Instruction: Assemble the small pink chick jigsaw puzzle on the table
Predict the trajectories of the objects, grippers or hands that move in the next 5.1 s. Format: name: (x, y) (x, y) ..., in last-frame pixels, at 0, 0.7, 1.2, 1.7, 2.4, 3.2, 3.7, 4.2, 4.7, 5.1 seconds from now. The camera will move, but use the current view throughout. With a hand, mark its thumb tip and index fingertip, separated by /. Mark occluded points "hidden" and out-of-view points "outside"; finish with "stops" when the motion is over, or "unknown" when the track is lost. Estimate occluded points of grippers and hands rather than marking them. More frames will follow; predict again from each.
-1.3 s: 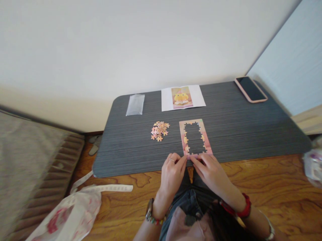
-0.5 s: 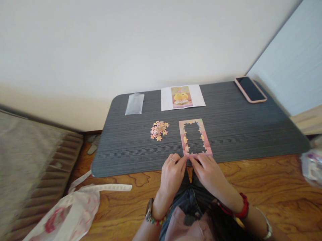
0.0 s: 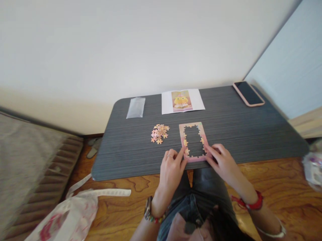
pink jigsaw puzzle border: (194, 142) (194, 142) (194, 140) (191, 134) (190, 132) stops
left hand: (185, 158)/(185, 147) (184, 155)/(183, 139) (184, 152)/(182, 137) (183, 146)/(181, 132) (182, 143)/(178, 130) (156, 137)/(155, 132) (158, 138)/(159, 138) (167, 148)/(169, 148) (166, 149)/(168, 150) (165, 152)/(168, 152)
right hand: (207, 156)/(203, 145) (205, 151)/(201, 135) (205, 149)/(200, 133) (202, 142)/(197, 128) (201, 141)/(197, 126) (200, 148)/(195, 141) (197, 155)/(190, 150) (177, 146)/(174, 144) (174, 149)/(174, 150) (174, 150)/(175, 153)

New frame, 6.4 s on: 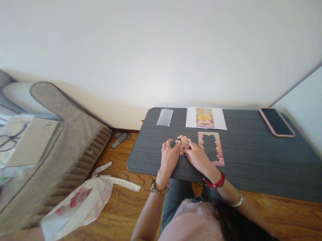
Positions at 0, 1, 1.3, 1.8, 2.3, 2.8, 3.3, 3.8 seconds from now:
left hand: (179, 149)/(181, 144) (183, 154)/(185, 147) (183, 155)/(185, 149) (185, 155)/(187, 150) (183, 154)/(185, 149) (182, 150)/(183, 148) (178, 145)/(182, 138) (179, 148)/(184, 140)
right hand: (186, 152)/(183, 153) (189, 147)/(188, 147) (189, 148)/(190, 147) (190, 147)/(190, 146) (189, 150)/(189, 148) (190, 147)/(188, 143) (189, 146)/(187, 145) (188, 144)/(188, 145)

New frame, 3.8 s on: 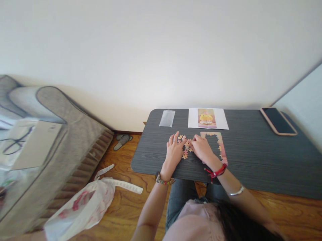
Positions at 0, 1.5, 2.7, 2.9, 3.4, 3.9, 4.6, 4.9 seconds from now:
left hand: (181, 149)/(186, 140) (190, 150)/(187, 140) (184, 154)/(177, 144) (184, 158)/(182, 148) (185, 156)/(182, 147) (183, 155)/(182, 146) (181, 155)/(181, 152) (180, 151)/(181, 148)
right hand: (191, 144)/(190, 145) (198, 139)/(196, 138) (206, 151)/(207, 141) (195, 156)/(192, 145) (187, 158)/(184, 146) (185, 157)/(184, 146) (185, 145)/(185, 145) (187, 144)/(186, 145)

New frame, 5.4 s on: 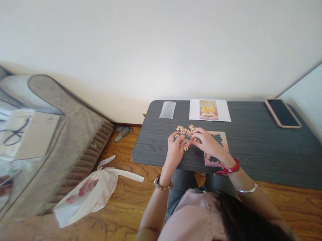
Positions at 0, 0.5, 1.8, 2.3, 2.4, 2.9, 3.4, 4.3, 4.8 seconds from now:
pink puzzle piece: hidden (192, 136) (199, 143) (217, 134) (216, 134) stops
left hand: (184, 141)/(185, 143) (189, 144)/(187, 140) (194, 144)/(195, 145) (212, 132)/(214, 136) (210, 132)/(213, 136) (209, 133)/(211, 138) (209, 134)/(210, 135) (204, 137)/(206, 129) (203, 138)/(206, 132)
right hand: (190, 142)/(191, 143) (192, 136)/(193, 138) (203, 144)/(201, 145) (220, 135)/(218, 136) (218, 135)/(216, 136) (216, 135)/(215, 137) (216, 136)/(215, 137) (222, 137)/(220, 130) (224, 138)/(221, 132)

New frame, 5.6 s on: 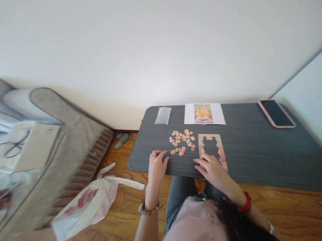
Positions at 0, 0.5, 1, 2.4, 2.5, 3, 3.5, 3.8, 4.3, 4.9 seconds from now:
left hand: (166, 157)/(166, 152) (170, 152)/(171, 148) (171, 144)/(173, 142) (177, 137)/(177, 132) (177, 136)/(178, 133) (174, 131)/(175, 132) (167, 138)/(169, 140) (168, 135)/(170, 137) (168, 133)/(171, 133) (181, 138)/(184, 136)
right hand: (196, 166)/(193, 164) (182, 152)/(182, 153) (184, 155)/(183, 154) (208, 157)/(204, 159) (208, 158)/(205, 159) (210, 158)/(207, 158) (210, 160)/(207, 160) (210, 161)/(207, 162) (212, 162)/(209, 162) (216, 163)/(212, 162)

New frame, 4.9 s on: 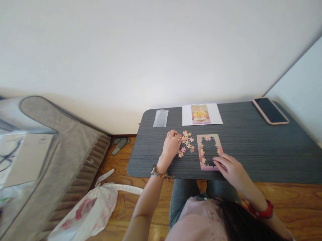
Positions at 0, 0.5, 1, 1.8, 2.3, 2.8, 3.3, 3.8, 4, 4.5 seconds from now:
pink puzzle piece: hidden hidden hidden hidden (193, 141) (205, 146) (208, 145) (206, 141) (205, 139) (203, 137)
left hand: (180, 140)/(182, 138) (177, 152)/(179, 150) (187, 146)/(185, 145) (187, 144)/(185, 144) (193, 146)/(192, 144) (201, 147)/(202, 146) (207, 148)/(207, 145) (204, 144)/(205, 142) (203, 143)/(203, 141) (200, 139)/(201, 138)
right hand: (216, 163)/(212, 162) (207, 150)/(204, 151) (204, 149)/(202, 150) (208, 152)/(205, 153) (196, 144)/(194, 145) (206, 144)/(207, 148) (211, 143)/(208, 141) (210, 144)/(205, 141) (208, 142)/(205, 140) (205, 139)/(205, 139)

